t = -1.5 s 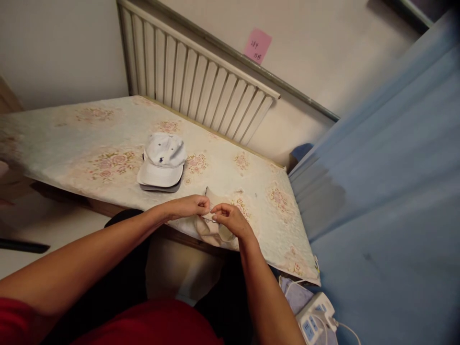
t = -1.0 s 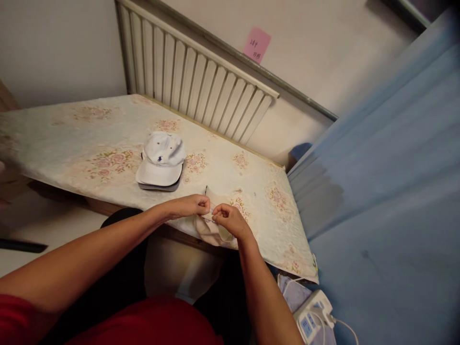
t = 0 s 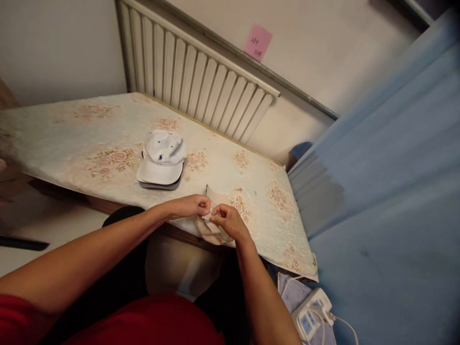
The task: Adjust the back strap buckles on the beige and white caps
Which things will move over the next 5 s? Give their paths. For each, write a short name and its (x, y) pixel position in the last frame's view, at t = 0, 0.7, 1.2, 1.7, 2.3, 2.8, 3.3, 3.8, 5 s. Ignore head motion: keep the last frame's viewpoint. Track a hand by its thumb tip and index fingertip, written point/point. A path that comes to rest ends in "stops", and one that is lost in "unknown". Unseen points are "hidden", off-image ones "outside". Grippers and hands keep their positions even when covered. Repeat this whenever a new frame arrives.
beige baseball cap: (214, 219) (217, 217) (225, 221) (246, 199) (235, 222) (234, 208) (231, 214) (230, 212) (228, 211)
left hand: (209, 215)/(207, 214) (214, 216)/(208, 219) (221, 229)/(218, 230) (249, 179)/(249, 176) (228, 198)/(229, 199) (213, 207)/(212, 210) (208, 213)/(212, 210) (212, 210)/(208, 212) (213, 209)/(208, 212)
right hand: (211, 219)/(213, 217) (234, 218)/(235, 216) (200, 264)/(197, 258) (198, 249)/(196, 237) (240, 211)/(239, 200) (230, 196)/(227, 198) (219, 202)/(215, 202) (218, 205)/(216, 207) (218, 209)/(217, 208)

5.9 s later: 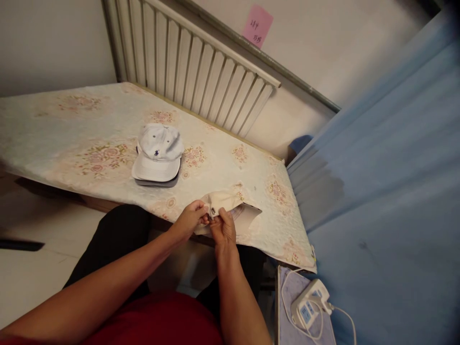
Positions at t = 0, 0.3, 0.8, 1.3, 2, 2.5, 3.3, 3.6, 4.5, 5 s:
left hand: (211, 207)/(206, 211) (210, 208)/(206, 212) (213, 210)/(208, 215) (212, 213)/(207, 215) (212, 217)/(205, 217) (210, 216)/(204, 216) (210, 214)/(203, 216) (211, 213)/(205, 217) (209, 213)/(201, 214) (202, 209)/(199, 214)
right hand: (218, 209)/(219, 204) (215, 214)/(216, 211) (217, 210)/(217, 208) (217, 211)/(217, 207) (213, 212)/(215, 211) (213, 212)/(214, 212) (212, 213)/(214, 210) (212, 214)/(213, 211) (209, 218)/(211, 217) (215, 212)/(214, 215)

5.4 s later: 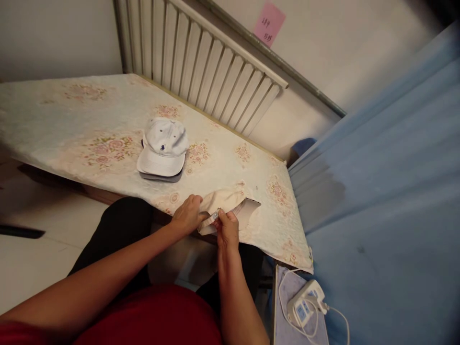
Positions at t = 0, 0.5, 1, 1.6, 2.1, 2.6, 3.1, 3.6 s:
beige baseball cap: (227, 206) (227, 206) (225, 201) (223, 189) stops
left hand: (205, 212)/(203, 204) (203, 207)/(203, 203) (208, 199)/(206, 196) (209, 187)/(207, 187) (206, 185)/(207, 187) (209, 186)/(208, 187) (210, 174)/(210, 184) (207, 172)/(208, 185)
right hand: (220, 209)/(219, 210) (219, 208)/(220, 209) (216, 196)/(215, 194) (217, 183)/(216, 183) (208, 179)/(208, 182) (211, 179)/(209, 181) (220, 172)/(219, 176) (221, 173)/(220, 176)

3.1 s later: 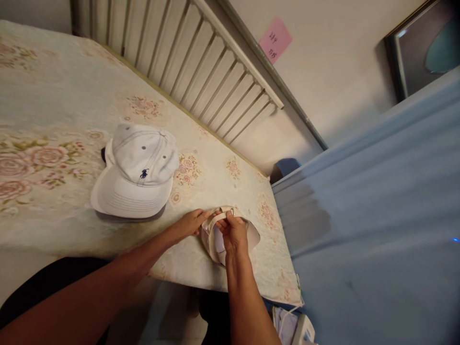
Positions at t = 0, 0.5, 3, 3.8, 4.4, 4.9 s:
beige baseball cap: (226, 233) (226, 231) (185, 252) (188, 241) (194, 244) (219, 234)
right hand: (227, 210)/(224, 213) (227, 209)/(224, 212) (192, 318)/(186, 304) (207, 285)/(210, 262) (219, 269)/(210, 257) (235, 263)/(232, 253)

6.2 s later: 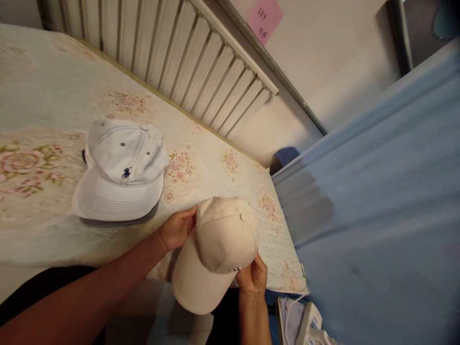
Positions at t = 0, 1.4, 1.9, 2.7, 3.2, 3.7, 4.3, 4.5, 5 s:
beige baseball cap: (219, 247) (214, 256) (213, 260) (208, 240) (205, 234) (207, 227) stops
left hand: (200, 210)/(212, 211) (198, 215)/(211, 214) (198, 223)/(213, 218) (197, 202)/(205, 206) (194, 201)/(197, 203) (194, 196)/(198, 197) (195, 197)/(198, 198) stops
right hand: (255, 246)/(249, 239) (252, 251)/(248, 242) (256, 250)/(250, 242) (240, 216)/(237, 213) (230, 209)/(227, 207) unknown

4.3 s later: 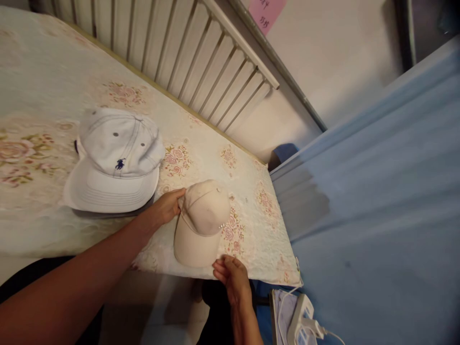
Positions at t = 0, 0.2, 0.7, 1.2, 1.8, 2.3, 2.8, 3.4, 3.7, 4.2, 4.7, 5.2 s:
beige baseball cap: (203, 219) (202, 219) (205, 220) (240, 210) (256, 199) (255, 201) (254, 203) stops
left hand: (191, 190)/(194, 192) (191, 191)/(194, 192) (190, 193)/(194, 194) (191, 194)/(192, 195) (192, 198)/(193, 197) (193, 199)/(193, 198) (193, 200)/(193, 199) (192, 201)/(190, 202) (190, 202)/(188, 202) (187, 206)/(184, 207) stops
right hand: (225, 255)/(224, 258) (221, 260)/(221, 262) (216, 256)/(219, 249) (244, 245)/(247, 241) (260, 217)/(261, 216) unknown

